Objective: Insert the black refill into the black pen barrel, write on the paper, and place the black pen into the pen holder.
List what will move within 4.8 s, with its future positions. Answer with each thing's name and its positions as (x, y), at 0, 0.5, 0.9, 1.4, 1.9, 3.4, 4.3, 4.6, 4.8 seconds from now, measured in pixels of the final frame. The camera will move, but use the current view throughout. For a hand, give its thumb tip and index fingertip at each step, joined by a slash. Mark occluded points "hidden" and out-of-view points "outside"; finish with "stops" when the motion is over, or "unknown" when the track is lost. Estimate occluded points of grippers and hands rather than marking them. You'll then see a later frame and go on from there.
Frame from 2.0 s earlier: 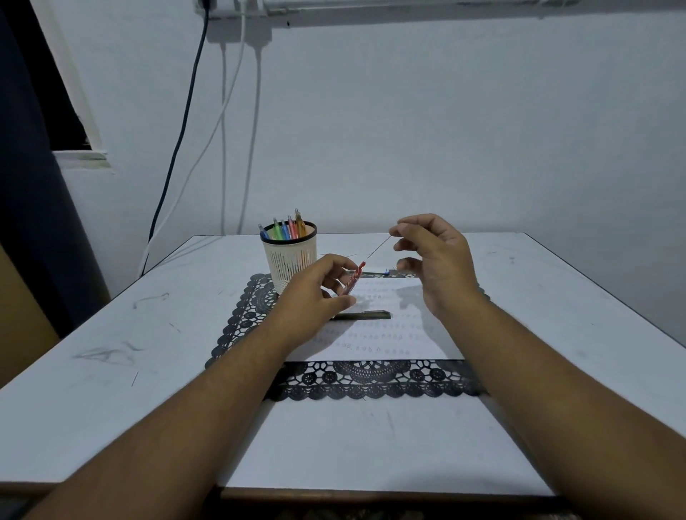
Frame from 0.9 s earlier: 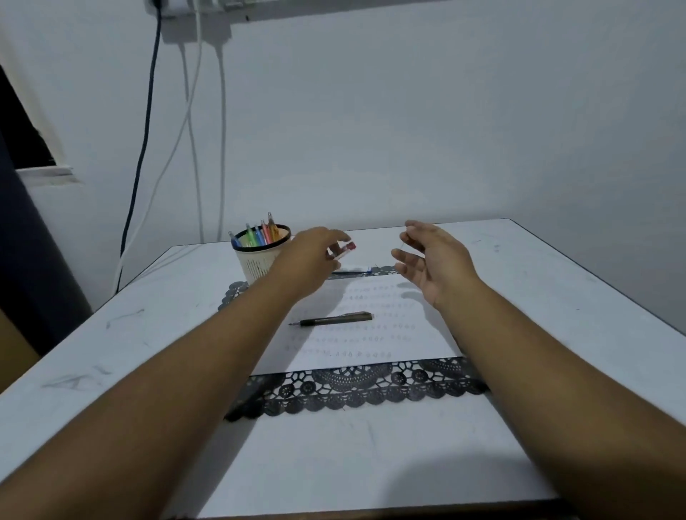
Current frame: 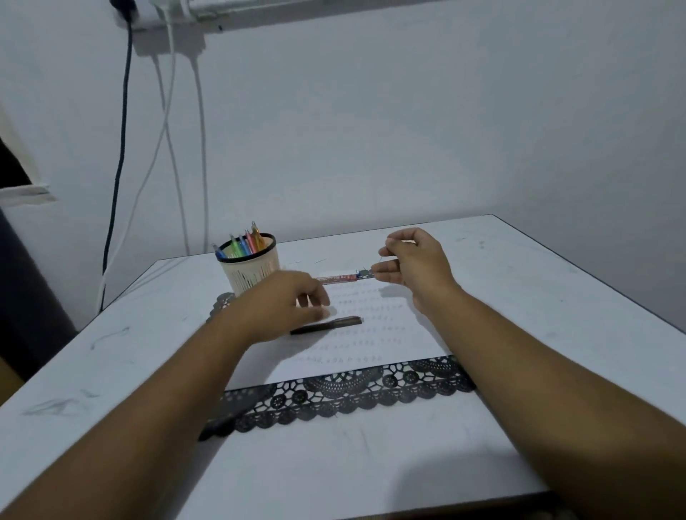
black pen barrel: (325, 325) (329, 326) (315, 292) (317, 291) (316, 291) (305, 289) (304, 296) stops
small silver pen end cap: hidden hidden (333, 322) (333, 322) (333, 322) (331, 323) (335, 299) (336, 291) (337, 285)
left hand: (329, 308)/(329, 305) (320, 325)/(331, 319) (307, 302)/(316, 292) (310, 301)/(319, 291) (309, 301)/(318, 291) (299, 298)/(305, 292) (297, 303)/(304, 296) stops
right hand: (390, 243)/(389, 242) (382, 252)/(383, 246) (368, 245)/(371, 240) (358, 242)/(363, 236) (353, 244)/(358, 241) (339, 317)/(336, 321) (325, 320)/(332, 321) (336, 301)/(337, 310) (341, 294)/(342, 292)

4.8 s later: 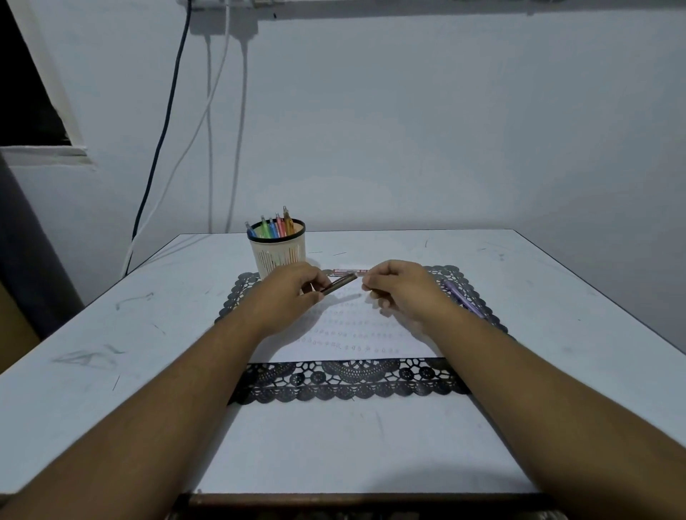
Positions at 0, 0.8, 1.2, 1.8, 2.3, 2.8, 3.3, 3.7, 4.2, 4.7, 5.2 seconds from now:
black pen barrel: (331, 286) (336, 286) (336, 286) (337, 283) (340, 279) (335, 276) (335, 278) (338, 278) (340, 280) (344, 274) (363, 263)
small silver pen end cap: (363, 277) (361, 277) (362, 275) (361, 270) (367, 270) (362, 265) (363, 267) (365, 270) (374, 256) (384, 241) (394, 226)
left hand: (322, 292)/(330, 287) (325, 293)/(336, 289) (326, 291)/(335, 286) (326, 288)/(337, 282) (328, 285)/(340, 276) (324, 282)/(334, 273) (325, 282)/(335, 273) (325, 285)/(337, 276) (329, 285)/(340, 276) (332, 280)/(343, 271) (350, 291)/(341, 304)
right hand: (365, 286)/(367, 284) (365, 282)/(363, 275) (363, 280)/(364, 276) (365, 273)/(362, 270) (365, 275)/(370, 272) (374, 266)/(376, 262) (369, 268)/(368, 269) (369, 265)/(368, 268) (366, 262)/(366, 270) (368, 248)/(369, 275) (385, 229)/(371, 242)

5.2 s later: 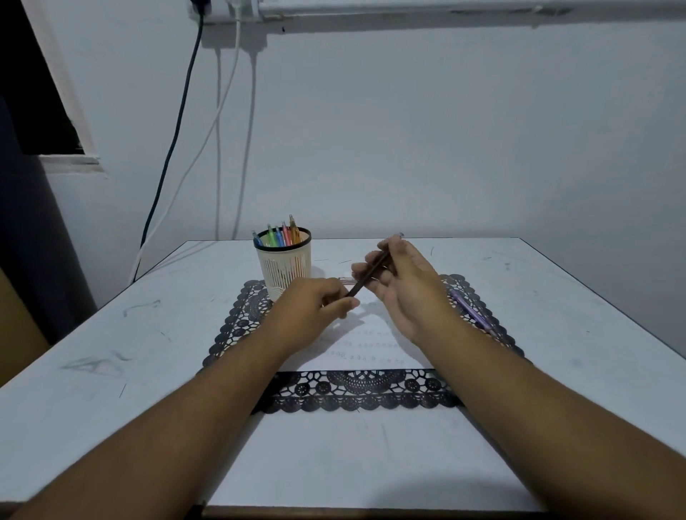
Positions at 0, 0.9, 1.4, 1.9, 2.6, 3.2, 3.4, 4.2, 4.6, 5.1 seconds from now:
black pen barrel: (369, 272) (394, 266) (393, 266) (394, 267) (402, 263) (401, 265) (399, 265) (397, 268) (397, 267) (403, 266)
small silver pen end cap: (400, 236) (429, 238) (430, 238) (430, 238) (438, 237) (438, 237) (435, 236) (428, 234) (430, 232) (436, 230)
left hand: (356, 300)/(346, 313) (361, 297)/(356, 301) (359, 297)/(355, 302) (361, 297)/(355, 303) (357, 298)/(362, 296) (359, 301)/(363, 298) (359, 301)/(362, 301) (363, 307)/(362, 310) (363, 307)/(363, 309) (357, 310)/(356, 313)
right hand: (391, 239)/(377, 251) (426, 236)/(422, 258) (426, 235)/(422, 259) (426, 237)/(423, 260) (439, 232)/(428, 256) (433, 237)/(431, 257) (430, 235)/(428, 257) (424, 231)/(425, 255) (423, 232)/(424, 255) (434, 229)/(434, 252)

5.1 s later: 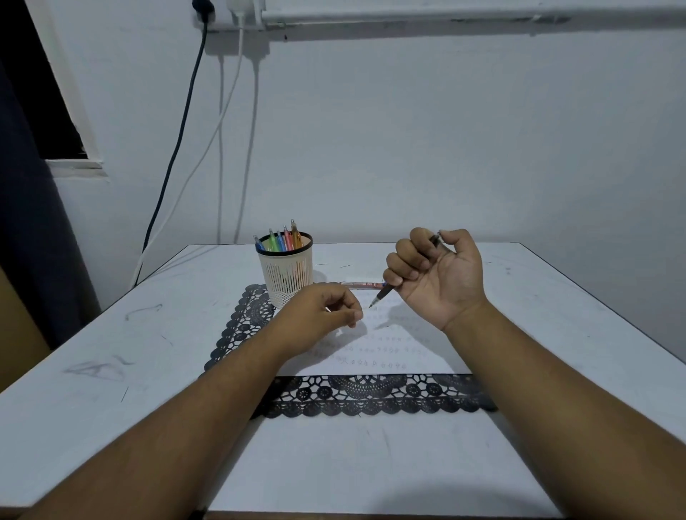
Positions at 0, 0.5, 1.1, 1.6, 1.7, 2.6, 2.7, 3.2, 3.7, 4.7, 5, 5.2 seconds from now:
black pen barrel: (404, 271) (403, 270) (403, 270) (404, 271) (404, 272) (418, 264) (418, 266) (415, 266) (427, 262) (388, 276) (359, 273) (355, 273)
small silver pen end cap: (437, 236) (437, 236) (440, 235) (438, 238) (438, 239) (458, 233) (457, 234) (452, 232) (461, 227) hidden hidden hidden
left hand: (359, 314)/(357, 317) (366, 308)/(366, 313) (364, 312)/(364, 312) (367, 310)/(365, 310) (366, 310)/(365, 312) (340, 300)/(339, 314) (339, 298)/(335, 315) (342, 312)/(332, 316) (339, 323)/(343, 321) (366, 309)/(370, 309) (330, 279)/(335, 279) (329, 276)/(334, 278)
right hand: (435, 235)/(435, 257) (433, 235)/(432, 258) (435, 233)/(432, 260) (434, 238)/(435, 260) (434, 238)/(435, 260) (453, 231)/(450, 254) (453, 233)/(451, 255) (448, 232)/(447, 254) (457, 227)/(457, 249) (409, 241)/(394, 240) (392, 265)/(389, 268) (387, 268)/(386, 272)

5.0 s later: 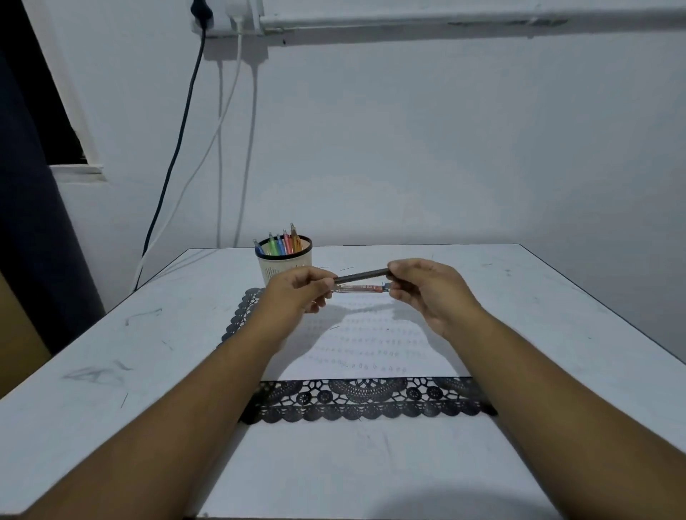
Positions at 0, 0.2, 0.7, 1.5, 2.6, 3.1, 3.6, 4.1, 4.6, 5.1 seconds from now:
black pen barrel: (358, 277) (355, 277) (351, 275) (324, 283) (328, 302) (322, 268) (326, 266) (331, 265) (331, 261) (338, 267)
small silver pen end cap: hidden hidden (386, 271) hidden hidden hidden (369, 270) (374, 267) (374, 262) hidden
left hand: (329, 283)/(335, 283) (328, 280)/(333, 282) (323, 276)/(330, 279) (314, 275)/(317, 274) (328, 275)/(330, 284) (305, 259)/(307, 262) (306, 259)/(312, 260) (309, 259)/(314, 257) (310, 259)/(314, 258) (316, 265)/(320, 264)
right hand: (391, 268)/(389, 271) (386, 271)/(385, 275) (391, 269)/(389, 274) (389, 295)/(388, 299) (380, 314)/(380, 318) (372, 284)/(369, 285) (372, 275)/(370, 273) (374, 268)/(373, 273) (376, 266)/(376, 268) (378, 269)/(377, 268)

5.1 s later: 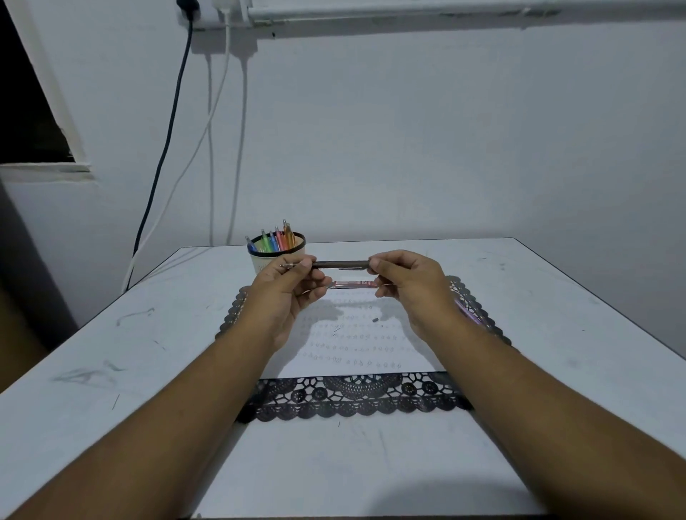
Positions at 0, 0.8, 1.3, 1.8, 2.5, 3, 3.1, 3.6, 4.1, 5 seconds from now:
black pen barrel: (331, 264) (341, 275) (341, 271) (361, 278) (418, 255) (422, 253) (423, 253) (424, 254) (415, 261) (416, 261)
left hand: (309, 262)/(313, 261) (320, 278)/(324, 277) (319, 274)/(322, 273) (342, 284)/(342, 278) (369, 316)/(377, 304) (373, 315)/(378, 322) (372, 315)/(378, 322) (354, 314)/(360, 312) (358, 300)/(362, 300) (373, 293)/(376, 298)
right hand: (372, 265)/(370, 264) (377, 264)/(377, 268) (378, 260)/(378, 262) (385, 237)/(367, 249) (449, 232)/(449, 227) (453, 226)/(454, 222) (454, 227)/(455, 223) (455, 227)/(458, 225) (448, 232)/(449, 231) (446, 232)/(448, 231)

